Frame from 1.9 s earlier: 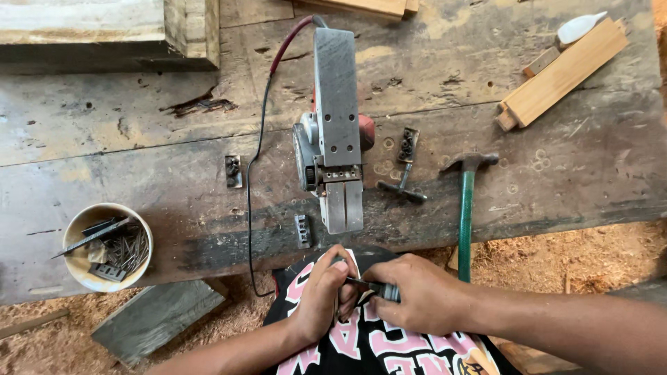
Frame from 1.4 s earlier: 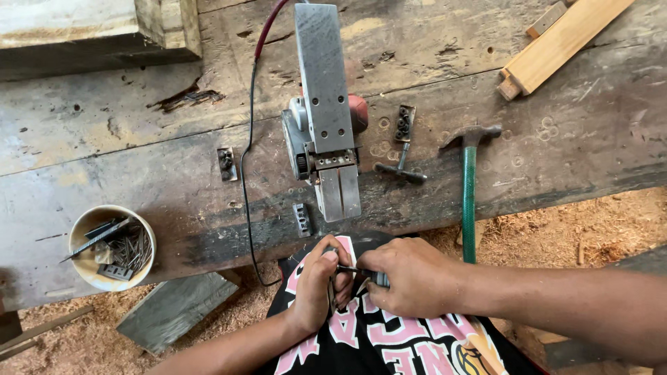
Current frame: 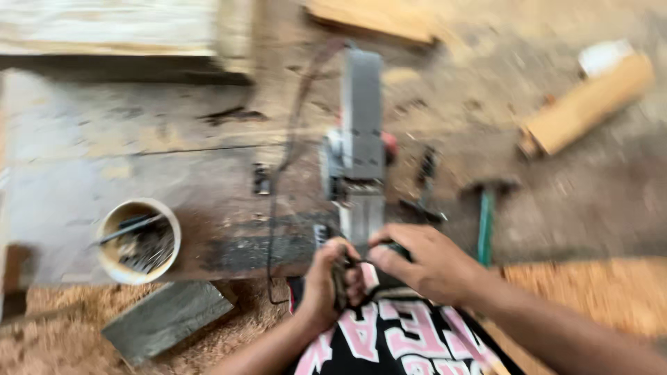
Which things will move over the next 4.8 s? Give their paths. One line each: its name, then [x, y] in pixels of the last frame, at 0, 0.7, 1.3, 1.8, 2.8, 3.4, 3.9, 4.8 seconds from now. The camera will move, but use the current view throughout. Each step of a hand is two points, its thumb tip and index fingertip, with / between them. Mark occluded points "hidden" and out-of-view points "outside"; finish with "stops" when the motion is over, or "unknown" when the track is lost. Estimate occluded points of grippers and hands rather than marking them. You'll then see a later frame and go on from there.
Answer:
stubby screwdriver: [388, 252] [290, 234] [279, 213] [281, 204] [283, 214] [285, 204] [293, 200] [283, 203]
dark metal blade holder: [339, 281] [269, 253] [254, 233] [252, 228] [253, 227] [253, 227] [255, 223] [249, 222]
notched planer blade: hidden [275, 252] [258, 231] [255, 226] [256, 225] [257, 226] [259, 221] [253, 221]
left hand: [335, 245]/[352, 257] [259, 224]/[275, 237] [247, 204]/[260, 219] [246, 201]/[260, 214] [246, 200]/[259, 211] [249, 199]/[261, 212] [248, 197]/[262, 208] [242, 197]/[265, 196]
right hand: [374, 255]/[370, 241] [279, 242]/[288, 221] [270, 206]/[276, 200] [271, 209]/[278, 202] [276, 204]/[280, 198] [277, 205]/[278, 199] [292, 205]/[289, 195] [283, 209]/[283, 197]

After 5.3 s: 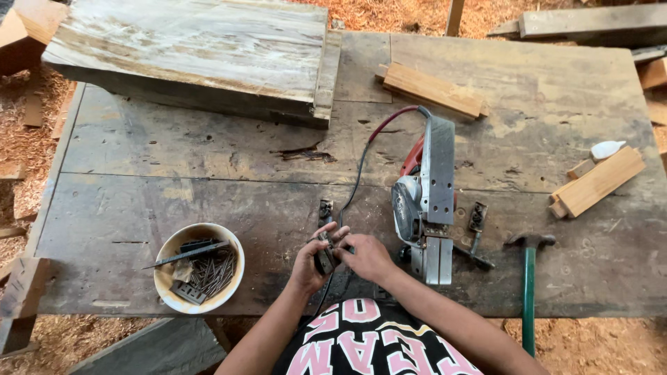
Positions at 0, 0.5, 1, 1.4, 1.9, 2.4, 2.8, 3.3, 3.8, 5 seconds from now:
stubby screwdriver: [347, 249] [345, 250] [338, 250] [335, 250] [333, 250] [347, 256] [359, 261] [374, 267] hidden hidden
dark metal blade holder: [323, 259] [318, 263] [316, 264] [312, 262] [314, 265] [302, 252] [304, 254] [294, 272] [279, 274] [339, 282]
notched planer blade: [329, 250] [325, 253] [323, 254] [319, 252] [320, 252] [315, 260] [316, 263] [309, 278] [300, 279] [300, 279]
notched planer blade: [380, 284] [380, 284] [380, 284] [380, 284] [380, 284] [380, 284] [380, 284] [379, 281] [378, 277] [349, 280]
left hand: [325, 242]/[334, 222] [317, 247]/[328, 226] [315, 247]/[324, 227] [310, 246]/[320, 231] [312, 250]/[317, 232] [310, 247]/[310, 236] [314, 247]/[310, 238] [303, 269]/[305, 256] [288, 271]/[284, 260] [333, 251]/[355, 258]
right hand: [338, 252]/[342, 249] [336, 253]/[340, 253] [332, 255]/[332, 253] [328, 254]/[329, 248] [330, 256]/[332, 250] [332, 241]/[332, 239] [343, 244]/[342, 237] [367, 268]/[365, 249] [382, 301]/[383, 252] [355, 308]/[351, 254]

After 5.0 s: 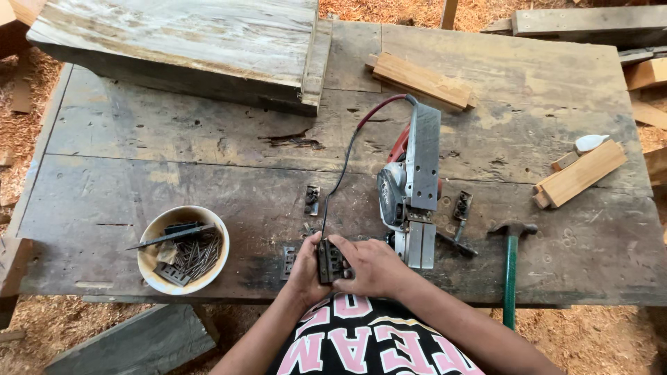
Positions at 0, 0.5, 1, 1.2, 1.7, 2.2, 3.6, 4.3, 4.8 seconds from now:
stubby screwdriver: hidden [394, 288] [374, 279] [373, 280] [374, 281] [381, 293] [389, 302] [392, 274] [393, 288]
dark metal blade holder: [324, 262] [323, 261] [331, 261] [330, 261] [335, 261] [338, 269] [351, 271] [345, 279] [343, 269]
notched planer blade: [333, 260] [331, 257] [337, 257] [336, 256] [338, 258] hidden hidden [353, 279] [352, 269]
left hand: [318, 233]/[340, 240] [316, 227]/[338, 243] [324, 235]/[342, 246] [324, 237]/[342, 246] [330, 239]/[342, 248] [354, 271]/[353, 259] [365, 286]/[363, 266] [354, 252]/[356, 261] [343, 252]/[357, 258]
right hand: [338, 285]/[335, 234] [389, 306]/[379, 288] [367, 263]/[359, 269] [365, 265]/[356, 272] [364, 263]/[357, 275] [369, 302]/[361, 296] [385, 315]/[394, 303] [377, 277]/[387, 261] [389, 292]/[369, 284]

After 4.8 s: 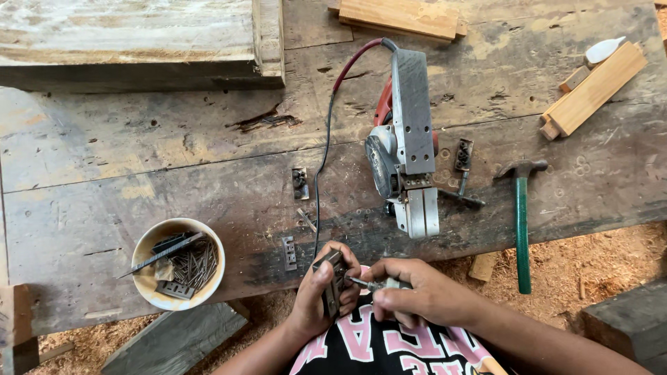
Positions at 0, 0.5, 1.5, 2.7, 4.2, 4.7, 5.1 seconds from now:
stubby screwdriver: [388, 286] [388, 299] [382, 305] [378, 303] hidden hidden hidden
dark metal blade holder: [328, 279] [331, 281] [337, 294] [333, 292] hidden hidden hidden
left hand: [324, 264]/[344, 260] [330, 267]/[349, 265] [355, 306]/[354, 288] [343, 305]/[350, 286] unknown
right hand: [382, 296]/[363, 282] [378, 288]/[367, 294] [376, 317]/[362, 315] [378, 315]/[385, 307] unknown

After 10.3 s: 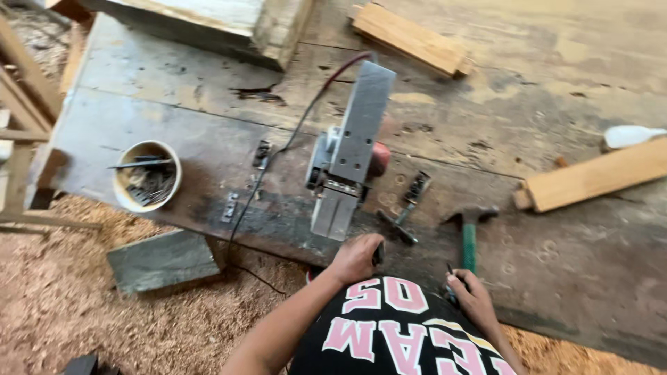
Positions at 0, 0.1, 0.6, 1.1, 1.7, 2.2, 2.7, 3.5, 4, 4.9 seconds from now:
stubby screwdriver: [455, 283] [452, 284] [417, 265] [303, 229] [288, 216] [290, 213] [286, 218] [288, 222] [297, 207] hidden
dark metal blade holder: [377, 253] [355, 261] [303, 202] [278, 235] [270, 226] [268, 223] [273, 228] [283, 231] [269, 228] [281, 234]
notched planer blade: hidden hidden hidden [284, 226] [276, 216] [274, 213] [281, 217] [287, 222] [277, 224] [297, 231]
left hand: [376, 259]/[382, 240] [354, 268]/[353, 248] [302, 207]/[298, 192] [278, 225]/[297, 207] [267, 220]/[290, 197] [264, 217]/[287, 194] [270, 220]/[291, 201] [285, 223]/[298, 221] [273, 225]/[286, 209] [283, 240]/[298, 221]
right hand: [454, 280]/[450, 279] [446, 278]/[445, 277] [409, 264]/[408, 259] [290, 234]/[302, 232] [276, 221]/[281, 212] [278, 215]/[289, 211] [278, 224]/[282, 217] [285, 229]/[286, 220] [298, 212]/[301, 204] [299, 233]/[308, 231]

